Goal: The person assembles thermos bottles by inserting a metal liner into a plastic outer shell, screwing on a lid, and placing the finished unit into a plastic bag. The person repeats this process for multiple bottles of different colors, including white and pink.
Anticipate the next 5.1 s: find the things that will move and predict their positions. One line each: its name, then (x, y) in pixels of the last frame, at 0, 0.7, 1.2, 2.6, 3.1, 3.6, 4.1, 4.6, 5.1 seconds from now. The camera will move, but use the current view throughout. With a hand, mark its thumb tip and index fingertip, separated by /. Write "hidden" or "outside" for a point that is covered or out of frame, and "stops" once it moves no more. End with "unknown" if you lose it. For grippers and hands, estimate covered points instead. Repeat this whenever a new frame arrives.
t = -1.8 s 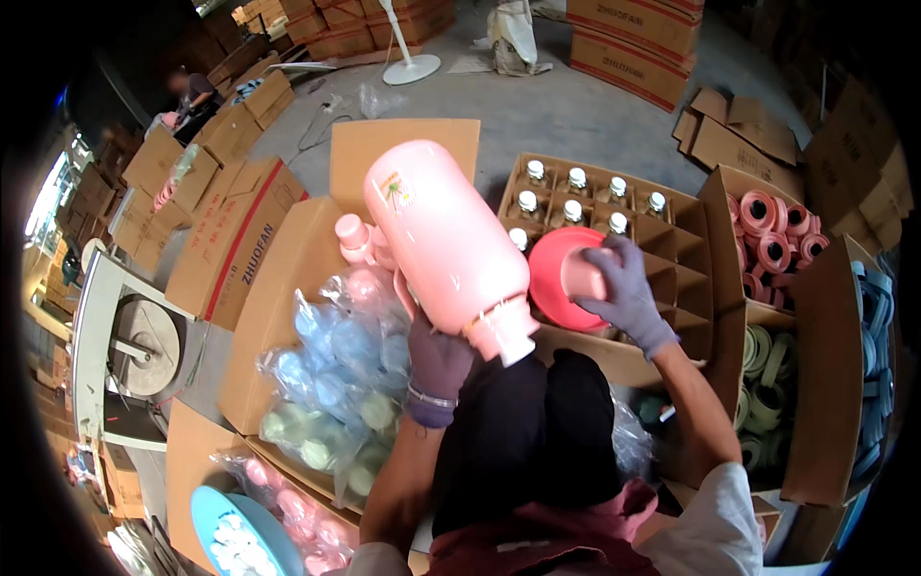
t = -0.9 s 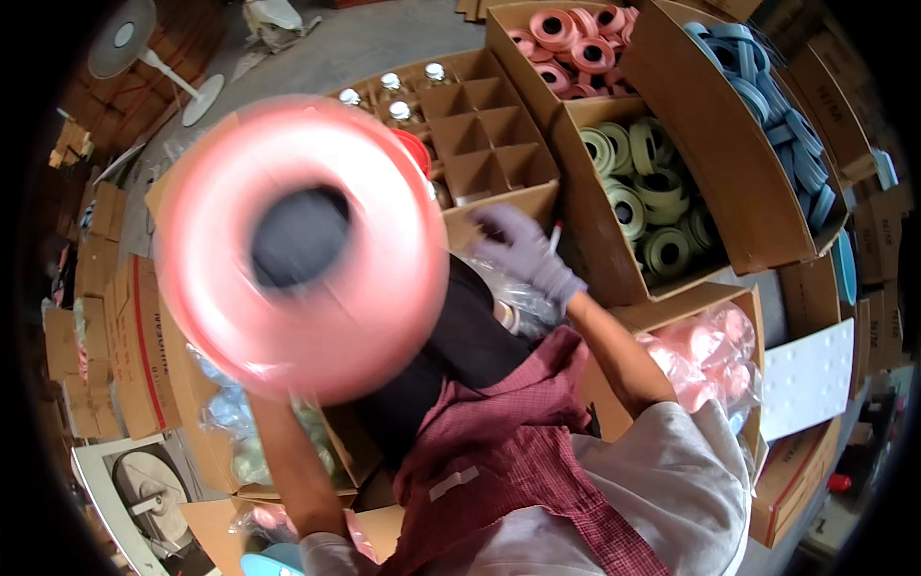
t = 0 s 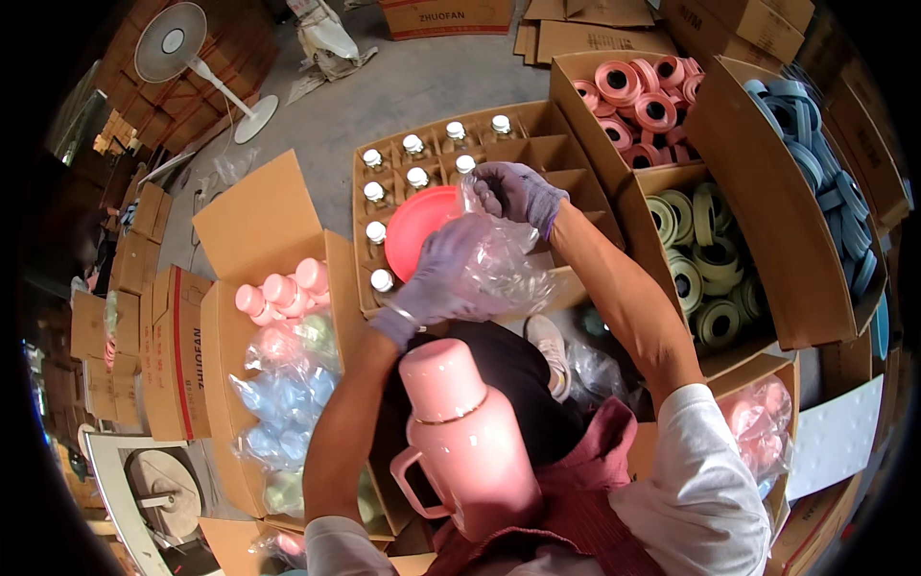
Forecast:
pink thermos with handle: (469, 454) (469, 454) (469, 454) (786, 434) (247, 288) (243, 342) (258, 339) (252, 349) (252, 349)
pink cup lid: (440, 379) (440, 379) (440, 379) hidden (278, 184) (225, 338) hidden hidden hidden
clear plastic bag: (501, 262) (512, 291) (433, 300) (803, 385) (255, 281) (251, 338) (258, 336) (252, 349) (252, 349)
pink thermos shell: (318, 289) (318, 289) (318, 289) (318, 289) (318, 289) (318, 289) (321, 288) (336, 275) (279, 258)
pink cup lid: (311, 274) (311, 274) (311, 274) (311, 274) (311, 274) (311, 274) (313, 269) (397, 225) (437, 235)
left hand: (483, 278)/(481, 230) (436, 244)/(435, 227) (407, 306)/(405, 294) (626, 511)/(643, 461) (261, 361)/(265, 351) (247, 339)/(211, 328) (267, 341)/(242, 328) (335, 275)/(319, 257) (256, 325)/(219, 306)
right hand: (480, 174)/(484, 182) (479, 280)/(484, 247) (494, 273)/(495, 254) (807, 456)/(812, 443) (301, 304)/(296, 289) (273, 372)/(278, 368) (315, 285)/(303, 267) (397, 249)/(388, 201) (417, 206)/(414, 181)

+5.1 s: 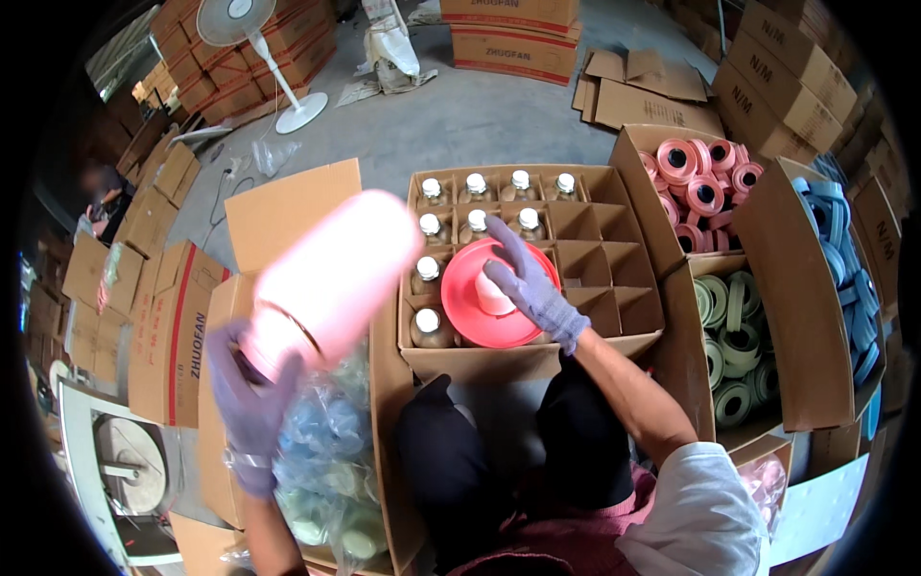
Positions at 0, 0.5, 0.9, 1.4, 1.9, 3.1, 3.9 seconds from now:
pink thermos shell: (331, 284) (516, 480) (494, 461) (523, 467) (523, 467) (490, 384) (471, 432)
shiny silver thermos liner: (563, 192) (563, 192) (556, 193) (576, 183) (487, 374) (592, 368) hidden
left hand: (302, 359)/(259, 328) (527, 401)/(541, 370) (546, 362)/(555, 333) (537, 296)/(505, 256) (446, 386)/(404, 277) (482, 421)/(467, 390) (448, 385)/(446, 358)
right hand: (498, 260)/(492, 231) (562, 277)/(561, 277) (547, 197)/(555, 175) (648, 187)/(642, 193) (581, 389)/(571, 375) (610, 507)/(685, 408) (569, 548)/(626, 467)

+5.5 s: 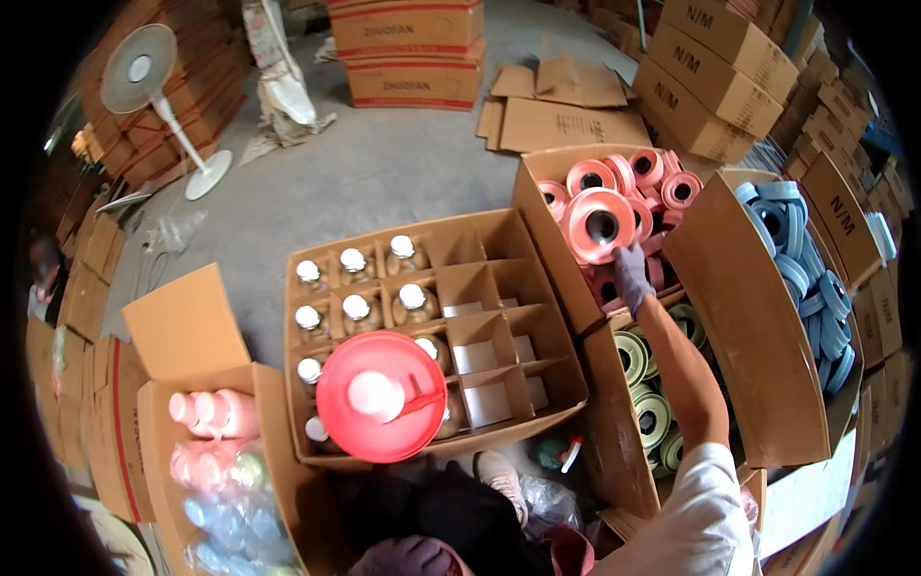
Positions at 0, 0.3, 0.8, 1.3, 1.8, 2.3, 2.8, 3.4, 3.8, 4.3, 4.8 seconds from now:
pink thermos shell: (443, 562) outside outside outside outside outside outside outside stops
pink base cap with black center: (600, 226) (418, 451) (286, 548) (352, 553) outside outside outside outside outside outside outside
left hand: outside/(443, 560) (420, 531)/(380, 447) outside/(281, 530) outside outside (383, 568)/(391, 530) outside outside/(357, 525) outside outside outside
right hand: (620, 249)/(623, 232) (476, 423)/(481, 353) (389, 570)/(362, 554) (369, 567)/(348, 537) (420, 555)/(400, 541) outside outside (484, 547)/(458, 526) outside (455, 570)/(436, 510) outside

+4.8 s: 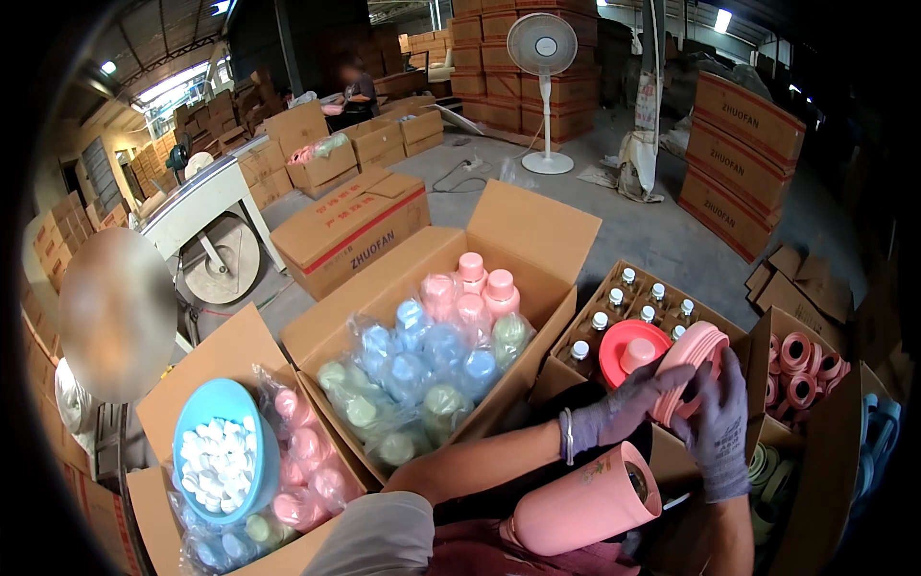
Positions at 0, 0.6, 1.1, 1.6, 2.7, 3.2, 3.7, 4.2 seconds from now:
pink thermos shell: (586, 503) (586, 503) (586, 503) (577, 491) (574, 554) (606, 524) (601, 520) (590, 551)
pink base cap with black center: (689, 374) (716, 396) (648, 468) (613, 443) outside (656, 559) (657, 558) (660, 569)
left hand: (684, 372)/(699, 374) (696, 458)/(736, 413) (609, 484)/(658, 458) (601, 470)/(624, 439) (553, 517)/(567, 509) (605, 489)/(612, 481) (607, 508)/(623, 497) (580, 501)/(587, 495)
right hand: (677, 409)/(689, 373) (716, 402)/(699, 376) (681, 471)/(669, 453) (640, 426)/(610, 417) (652, 539)/(648, 520) (670, 538)/(679, 512) (672, 543)/(679, 515) outside/(667, 536)

